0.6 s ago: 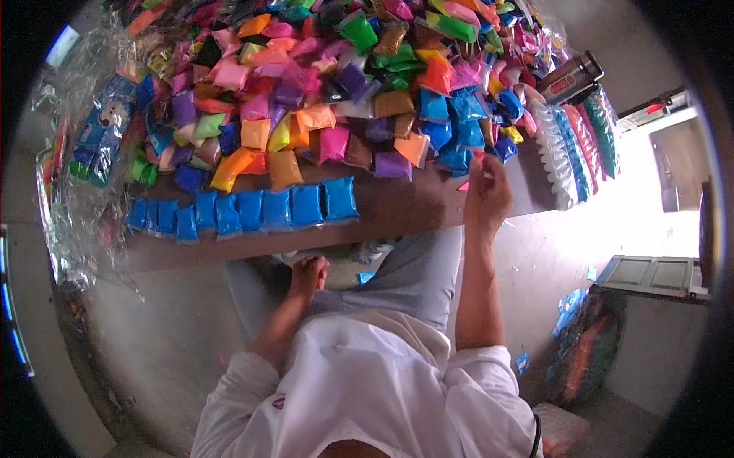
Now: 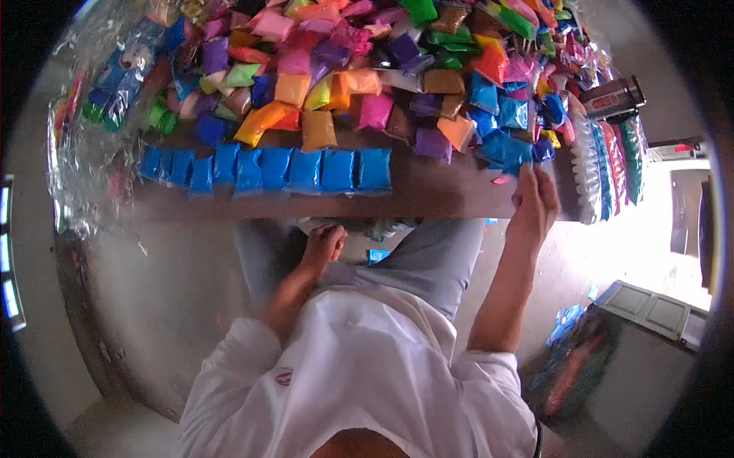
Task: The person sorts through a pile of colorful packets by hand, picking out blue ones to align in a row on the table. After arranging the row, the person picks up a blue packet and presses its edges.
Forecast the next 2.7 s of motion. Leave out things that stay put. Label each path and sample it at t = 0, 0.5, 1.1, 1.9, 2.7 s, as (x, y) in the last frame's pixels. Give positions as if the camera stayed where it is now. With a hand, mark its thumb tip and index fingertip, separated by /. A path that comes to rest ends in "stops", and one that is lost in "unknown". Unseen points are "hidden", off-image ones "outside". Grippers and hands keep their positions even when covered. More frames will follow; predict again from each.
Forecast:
blue packet: (512, 152) (412, 178) (413, 179) (383, 171) (383, 171)
blue packet: (495, 150) (495, 150) (495, 150) (495, 150) (466, 145)
right hand: (524, 168)/(523, 164) (423, 192)/(425, 187) (425, 189)/(426, 183) (513, 117)/(519, 108) (468, 154)/(484, 149)

